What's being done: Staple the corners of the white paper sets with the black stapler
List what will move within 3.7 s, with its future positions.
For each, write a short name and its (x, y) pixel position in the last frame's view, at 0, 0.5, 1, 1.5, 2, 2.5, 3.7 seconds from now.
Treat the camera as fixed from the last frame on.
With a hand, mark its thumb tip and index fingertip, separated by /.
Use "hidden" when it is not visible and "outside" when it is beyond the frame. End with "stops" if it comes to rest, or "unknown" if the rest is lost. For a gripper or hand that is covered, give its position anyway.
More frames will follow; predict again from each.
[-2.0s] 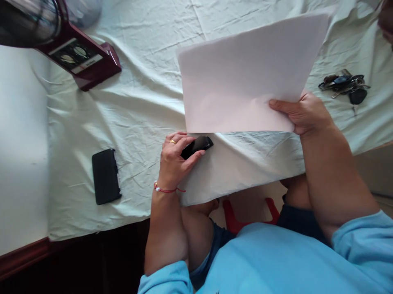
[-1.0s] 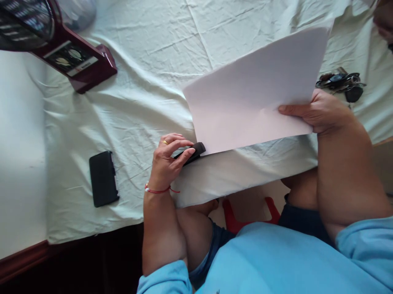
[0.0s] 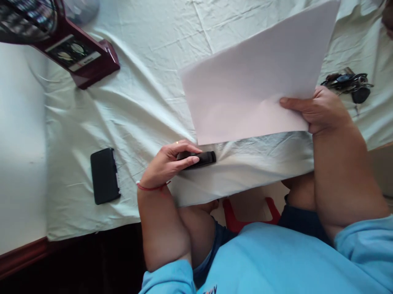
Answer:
stack of white paper sheets: (255, 86) (242, 81) (238, 83) (242, 76) (240, 80) (239, 74) (233, 76)
left hand: (202, 156)/(201, 155) (195, 137)/(182, 142) (193, 137)/(184, 142) (192, 136)/(180, 149) (178, 125)/(176, 136) unknown
right hand: (276, 104)/(283, 94) (266, 103)/(274, 94) (262, 97)/(271, 93) (266, 95)/(274, 89) (263, 97)/(272, 92) (265, 97)/(270, 90) (260, 99)/(266, 92)

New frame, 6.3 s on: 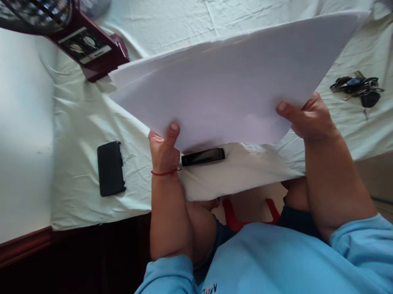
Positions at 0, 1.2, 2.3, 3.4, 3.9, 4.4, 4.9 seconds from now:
stack of white paper sheets: (232, 88) (253, 110) (223, 129) (228, 99) (232, 107) (238, 77) (238, 72)
left hand: (176, 126)/(168, 115) (193, 136)/(189, 134) (169, 120)/(170, 125) (165, 120)/(168, 113) (182, 126)/(176, 118) (179, 118)/(173, 109) (181, 112)/(182, 129)
right hand: (275, 105)/(273, 100) (262, 120)/(270, 106) (263, 113)/(263, 113) (268, 109)/(278, 90) (261, 116)/(268, 108) (258, 112)/(268, 101) (267, 99)/(272, 92)

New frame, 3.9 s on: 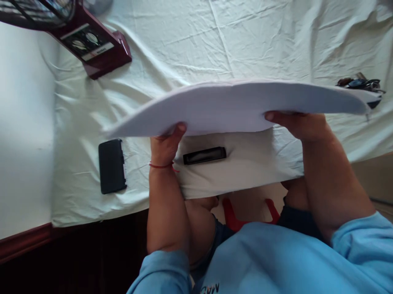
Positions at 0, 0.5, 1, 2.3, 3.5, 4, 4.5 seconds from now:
stack of white paper sheets: (233, 106) (241, 77) (241, 72) (260, 91) (272, 97) (269, 100) (262, 81)
left hand: (184, 125)/(178, 117) (181, 117)/(174, 108) (183, 111)/(184, 128) (199, 138)/(197, 131) (213, 155)/(212, 150) (214, 153)/(213, 154) (182, 122)/(187, 130)
right hand: (262, 116)/(269, 108) (260, 112)/(270, 101) (269, 99)/(273, 93) (280, 112)/(286, 104) (293, 116)/(297, 110) (291, 115)/(292, 105) (283, 106)/(289, 94)

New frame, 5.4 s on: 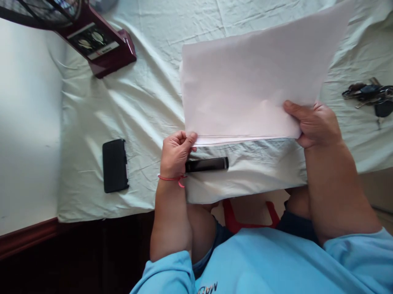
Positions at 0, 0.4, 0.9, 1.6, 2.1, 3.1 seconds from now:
stack of white paper sheets: (255, 86) (259, 82) (252, 87) (250, 89) (248, 86) (244, 88)
left hand: (205, 131)/(190, 144) (197, 126)/(187, 143) (190, 124)/(184, 137) (182, 122)/(179, 139) (182, 122)/(179, 136) (175, 122)/(178, 137)
right hand: (278, 105)/(285, 98) (281, 103)/(290, 98) (276, 106)/(283, 101) (274, 108)/(280, 102) (271, 110)/(280, 103) (273, 106)/(277, 103)

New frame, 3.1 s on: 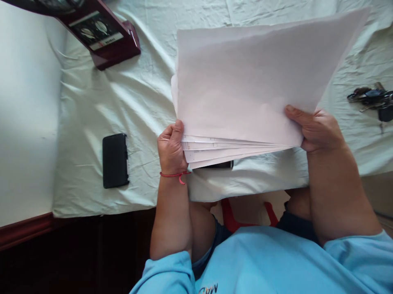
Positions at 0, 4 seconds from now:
left hand: (181, 118)/(182, 133) (193, 115)/(197, 113)
right hand: (281, 106)/(284, 103) (278, 114)/(288, 104)

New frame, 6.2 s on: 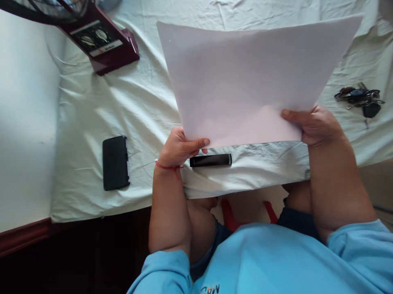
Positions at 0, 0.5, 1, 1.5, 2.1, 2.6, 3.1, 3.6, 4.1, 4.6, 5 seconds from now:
stack of white paper sheets: (251, 83) (258, 101) (267, 106) (269, 108) (268, 109) (269, 100) (267, 91) (264, 89) (262, 87) (259, 88) (255, 93)
black stapler: (211, 161) (211, 161) (213, 161) (202, 155) (201, 156) (204, 157) (206, 167) stops
left hand: (215, 141)/(203, 143) (211, 143)/(206, 142) (220, 166)/(219, 155) (211, 160)/(211, 150) (208, 155)/(209, 151) (211, 156)/(212, 155) (204, 131)/(196, 130) (206, 133)/(196, 146) (205, 132)/(190, 146) (199, 130)/(185, 144) (196, 126)/(186, 137)
right hand: (276, 115)/(280, 102) (278, 119)/(282, 110) (286, 121)/(289, 115) (289, 122)/(292, 115) (288, 123)/(292, 115) (287, 116)/(290, 109) (283, 112)/(291, 102) (280, 113)/(286, 104) (278, 112)/(284, 102) (273, 113)/(279, 103) (273, 115)/(279, 105)

